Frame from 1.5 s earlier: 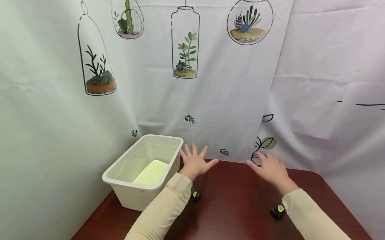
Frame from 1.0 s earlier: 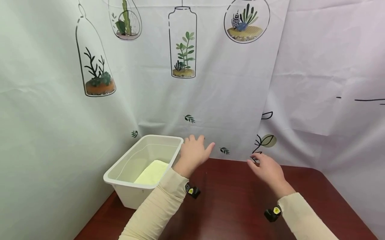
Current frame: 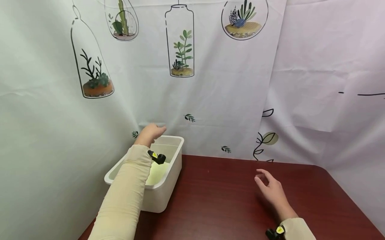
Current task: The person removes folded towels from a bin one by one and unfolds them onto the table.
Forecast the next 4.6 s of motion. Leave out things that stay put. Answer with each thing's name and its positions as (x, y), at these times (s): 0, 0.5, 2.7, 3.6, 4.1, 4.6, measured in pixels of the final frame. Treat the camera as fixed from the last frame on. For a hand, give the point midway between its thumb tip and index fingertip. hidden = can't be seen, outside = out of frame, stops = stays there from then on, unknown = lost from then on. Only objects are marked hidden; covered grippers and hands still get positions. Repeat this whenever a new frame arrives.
pale yellow towel: (156, 173) (156, 173) (157, 171) (153, 165) (152, 154) (155, 139)
left hand: (158, 130) (152, 153) (150, 165) (146, 155) (143, 142) (145, 128)
right hand: (256, 175) (256, 178) (256, 183) stops

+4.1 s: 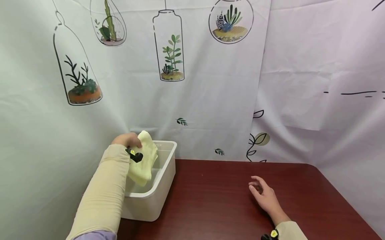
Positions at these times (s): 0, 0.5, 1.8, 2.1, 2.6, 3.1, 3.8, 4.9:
pale yellow towel: (143, 160) (145, 145) (173, 129) (186, 134) (199, 147) (210, 158) (214, 164) (227, 181)
left hand: (134, 149) (136, 133) (167, 116) (181, 121) (196, 133) (206, 145) (210, 151) (213, 163)
right hand: (249, 183) (250, 183) (250, 182) (249, 180) (242, 170) (234, 158) (230, 158) (238, 162)

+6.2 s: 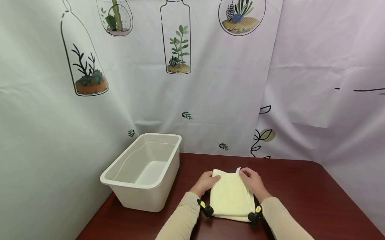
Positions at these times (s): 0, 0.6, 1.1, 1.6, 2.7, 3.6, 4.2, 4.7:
pale yellow towel: (232, 195) (232, 194) (229, 189) (226, 183) (225, 183) (226, 184) (239, 185) (250, 185)
left hand: (218, 179) (216, 179) (213, 175) (207, 169) (223, 185) (215, 180) stops
right hand: (238, 174) (242, 174) (245, 172) (247, 173) (229, 180) (228, 186) (242, 186) (254, 186)

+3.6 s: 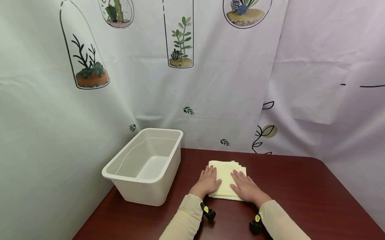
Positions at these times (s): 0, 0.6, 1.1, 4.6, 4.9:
pale yellow towel: (227, 179) (240, 180) (251, 181) (272, 180) (271, 180)
left hand: (216, 176) (216, 176) (215, 177) (199, 170) (199, 171)
right hand: (229, 181) (243, 182) (255, 182) (283, 173) (284, 175)

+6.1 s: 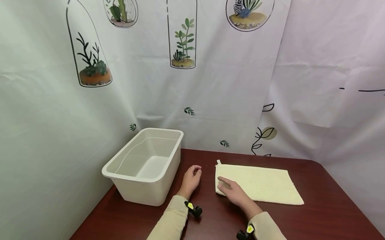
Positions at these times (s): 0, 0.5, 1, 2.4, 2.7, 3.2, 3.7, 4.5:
pale yellow towel: (256, 183) (256, 183) (255, 183) (235, 178) stops
left hand: (198, 171) (206, 173) (223, 177) (207, 178) (205, 176) (203, 172) (202, 172) (205, 174)
right hand: (217, 183) (244, 176) (273, 180) (253, 179) (266, 178) (268, 178) (267, 180) (267, 176)

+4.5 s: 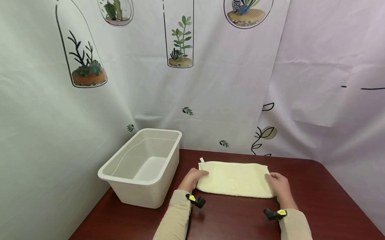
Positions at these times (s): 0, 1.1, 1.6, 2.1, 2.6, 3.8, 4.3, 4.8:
pale yellow towel: (235, 179) (233, 175) (234, 176) (234, 177) (234, 177) (236, 177) (236, 182) (235, 190)
left hand: (204, 175) (200, 169) (199, 166) (204, 168) (204, 168) (201, 167) (200, 180) (206, 192)

